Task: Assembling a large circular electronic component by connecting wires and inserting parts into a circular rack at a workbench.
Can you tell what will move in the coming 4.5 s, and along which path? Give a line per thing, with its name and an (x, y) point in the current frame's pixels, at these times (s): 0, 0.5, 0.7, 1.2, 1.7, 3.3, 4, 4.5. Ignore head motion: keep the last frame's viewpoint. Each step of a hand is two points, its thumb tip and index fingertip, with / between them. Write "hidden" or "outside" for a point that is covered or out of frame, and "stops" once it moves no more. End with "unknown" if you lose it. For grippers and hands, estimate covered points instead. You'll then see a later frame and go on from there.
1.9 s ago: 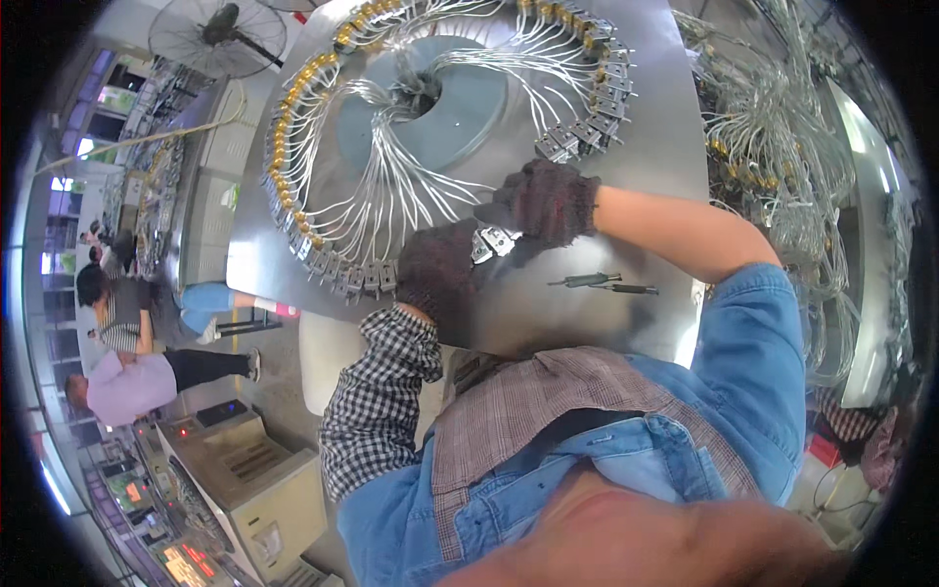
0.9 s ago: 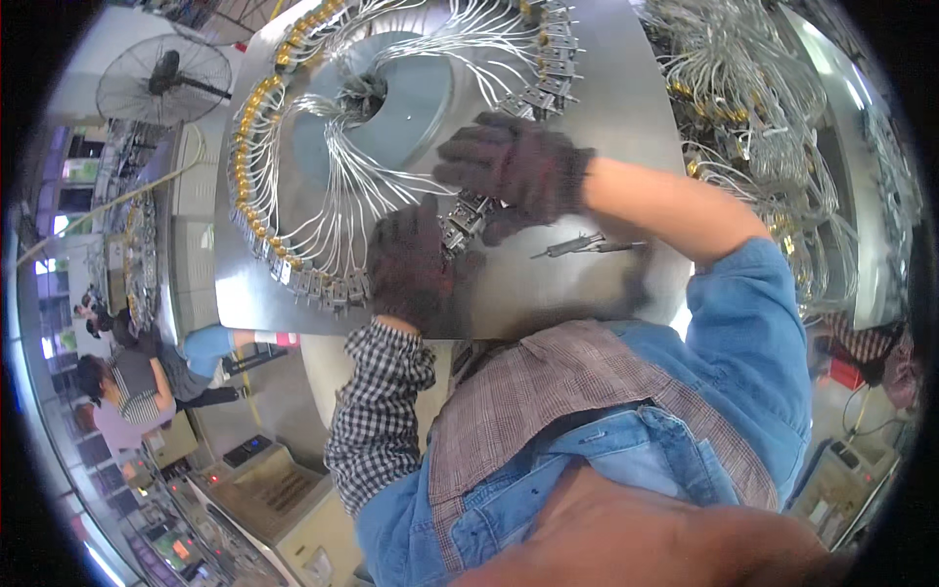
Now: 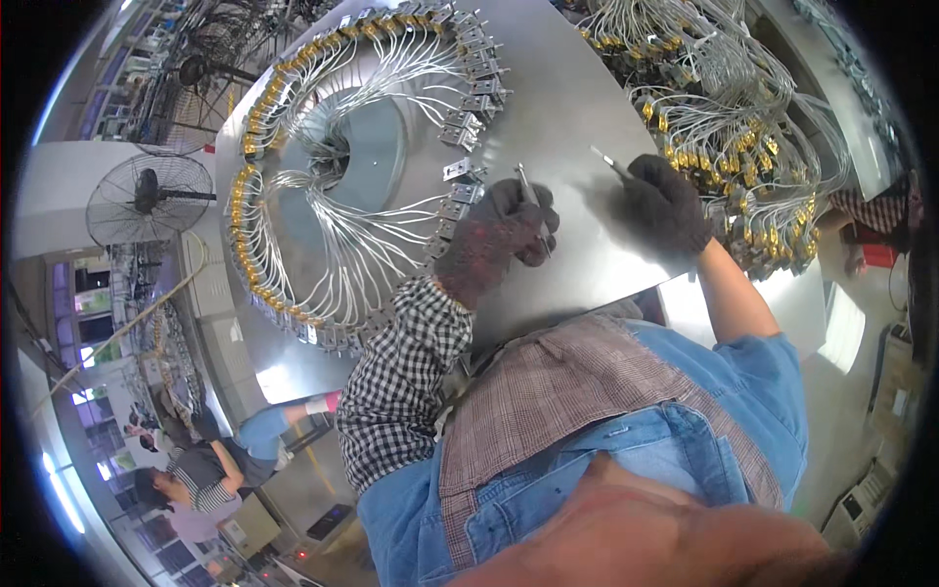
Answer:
thin silver precision screwdriver: (533, 207) (423, 232) (467, 242) (458, 260) (373, 190) (390, 172) (420, 169) (423, 174)
gray metal socket driver tool: (618, 169) (495, 238) (513, 233) (555, 222) (593, 212) (582, 152) (537, 166) (528, 167)
left hand: (545, 210)/(550, 205) (408, 225)/(430, 206) (462, 250)/(458, 200) (454, 298)/(482, 263) (380, 193)/(391, 178) (368, 175)/(386, 157) (416, 168)/(431, 155) (416, 171)/(433, 167)
right hand: (631, 189)/(624, 185) (486, 242)/(477, 196) (454, 265)/(446, 226) (466, 296)/(458, 244) (555, 228)/(556, 216) (550, 161)/(551, 135) (533, 153)/(548, 137) (528, 150)/(534, 136)

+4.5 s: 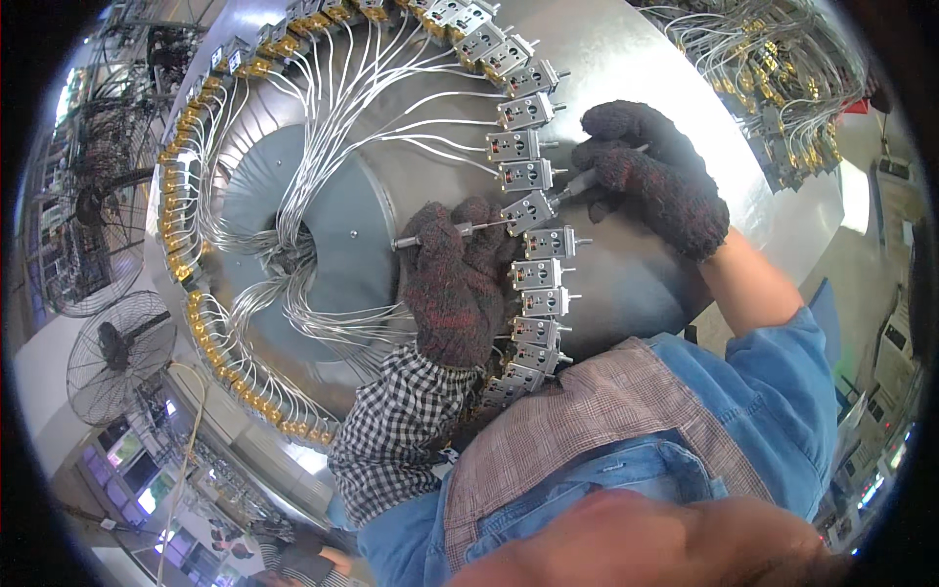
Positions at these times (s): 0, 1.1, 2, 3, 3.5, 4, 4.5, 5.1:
left hand: (442, 232)/(462, 216) (443, 236)/(457, 218) (450, 235)/(464, 227) (463, 245)/(468, 224) (470, 252)/(482, 229) (457, 237)/(481, 226) (447, 239)/(482, 220) (457, 223)/(503, 220)
right hand: (611, 154)/(593, 123) (600, 141)/(580, 140) (603, 143)/(586, 139) (608, 154)/(581, 130) stops

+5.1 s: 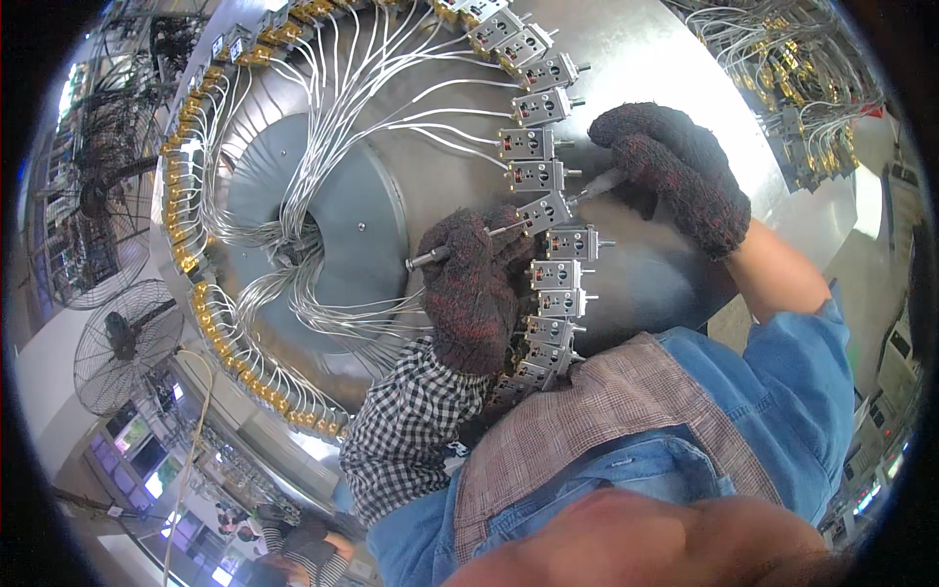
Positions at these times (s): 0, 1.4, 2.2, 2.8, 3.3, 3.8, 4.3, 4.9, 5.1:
thin silver precision screwdriver: (464, 244) (462, 244) (458, 242) (476, 252) (479, 249) (481, 251) (480, 248) stops
gray metal socket driver tool: (615, 178) (613, 179) (612, 176) (652, 244) (651, 244) (645, 239) stops
left hand: (470, 219)/(517, 216) (464, 228)/(494, 215) (471, 230)/(493, 215) (472, 244)/(499, 234) (484, 241)/(503, 229) (481, 240)/(506, 229) (494, 237)/(518, 227) (492, 232)/(522, 224) (488, 230)/(517, 227)
right hand: (623, 142)/(603, 126) (621, 140)/(603, 134) (626, 150)/(603, 122) (677, 243)/(671, 199) (662, 253)/(662, 197) (663, 232)/(655, 197) (665, 229)/(647, 203) (666, 230)/(654, 196) (656, 233)/(651, 194)

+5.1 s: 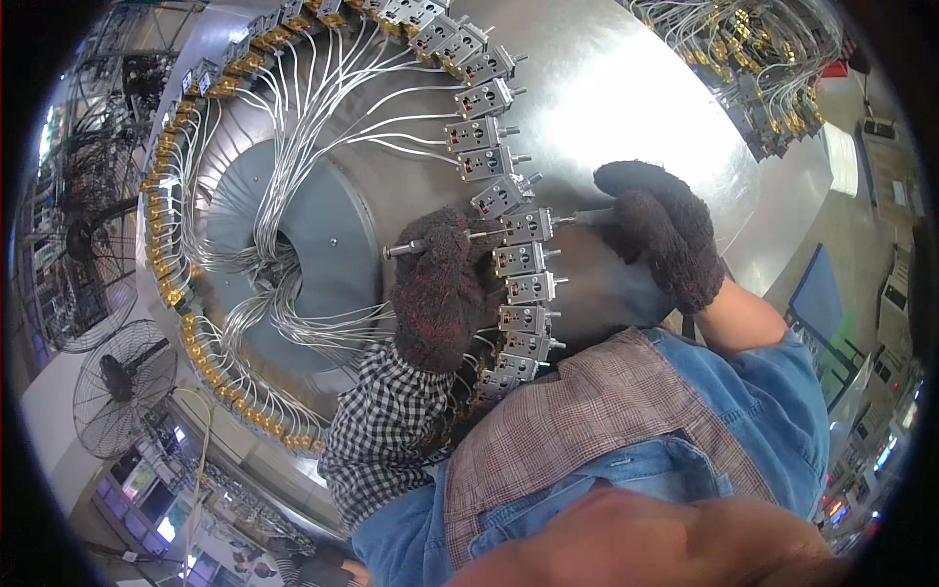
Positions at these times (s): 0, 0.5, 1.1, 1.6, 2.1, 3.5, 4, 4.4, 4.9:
thin silver precision screwdriver: (445, 241) (449, 243) (445, 240) (436, 263) (438, 266) stops
gray metal socket driver tool: (607, 216) (610, 220) (606, 215) (608, 244) (601, 253) (594, 250) stops
left hand: (451, 226)/(480, 221) (510, 260)/(487, 227) (444, 229)/(477, 218) (440, 256)/(463, 247) (430, 255)/(455, 244) (477, 266)/(481, 258) (440, 258)/(461, 250) (445, 260)/(454, 252) (440, 278)/(454, 259)
right hand: (620, 212)/(611, 175) (625, 215)/(608, 184) (627, 197)/(612, 166) (625, 241)/(612, 205) (613, 253)/(598, 217) (605, 243)/(585, 223) (597, 257)/(581, 226) (590, 264)/(586, 220) (606, 247)/(592, 207)

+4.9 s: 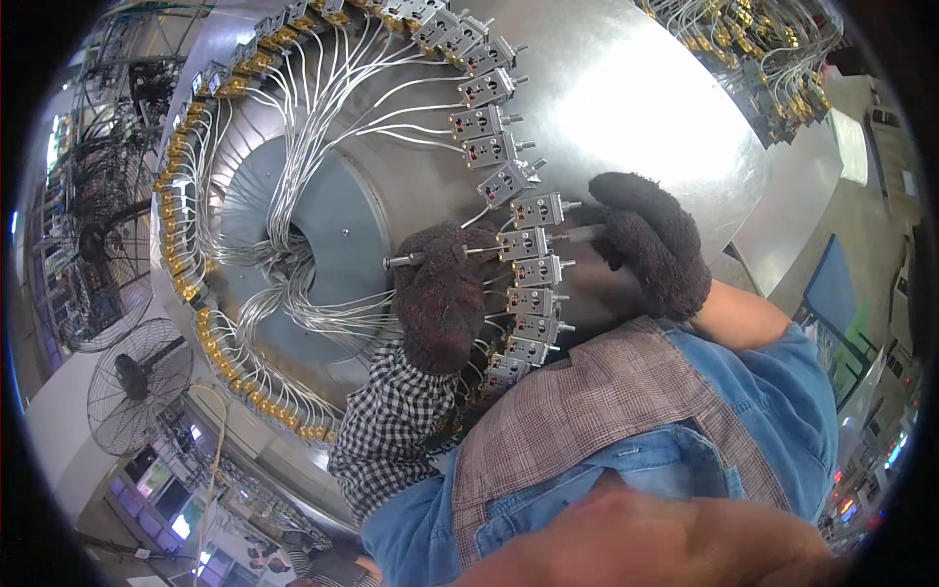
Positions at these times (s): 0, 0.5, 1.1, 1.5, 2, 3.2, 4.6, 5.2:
thin silver precision screwdriver: (443, 255) (448, 254) (444, 256) (445, 258) (444, 254) (444, 255) (455, 280) (454, 279)
gray metal socket driver tool: (600, 232) (603, 233) (603, 230) (599, 232) (599, 232) (599, 235) (605, 259) (605, 260)
left hand: (447, 263)/(461, 244) (450, 241)/(462, 239) (448, 248)/(463, 232) (459, 253)/(465, 235) (436, 252)/(460, 231) (448, 254)/(464, 230) (484, 278)/(478, 253) (493, 276)/(478, 250)
right hand: (612, 231)/(597, 192) (601, 247)/(595, 211) (618, 222)/(603, 187) (603, 240)/(594, 208) (604, 233)/(595, 199) (609, 228)/(592, 203) (608, 272)/(604, 236) (614, 271)/(605, 236)

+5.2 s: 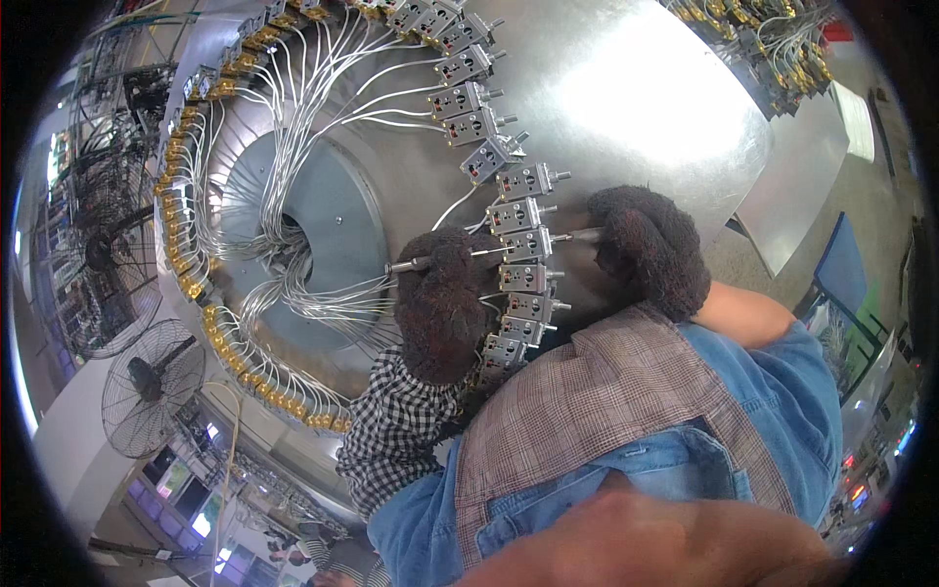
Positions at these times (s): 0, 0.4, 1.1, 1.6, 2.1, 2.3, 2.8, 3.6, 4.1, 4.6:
left hand: (483, 255)/(467, 229) (476, 243)/(468, 226) (462, 240)/(483, 223) (478, 249)/(483, 223) (493, 260)/(471, 227) (468, 247)/(466, 230) (481, 252)/(469, 235) (475, 249)/(479, 236) (459, 251)/(468, 236) (461, 250)/(464, 236)

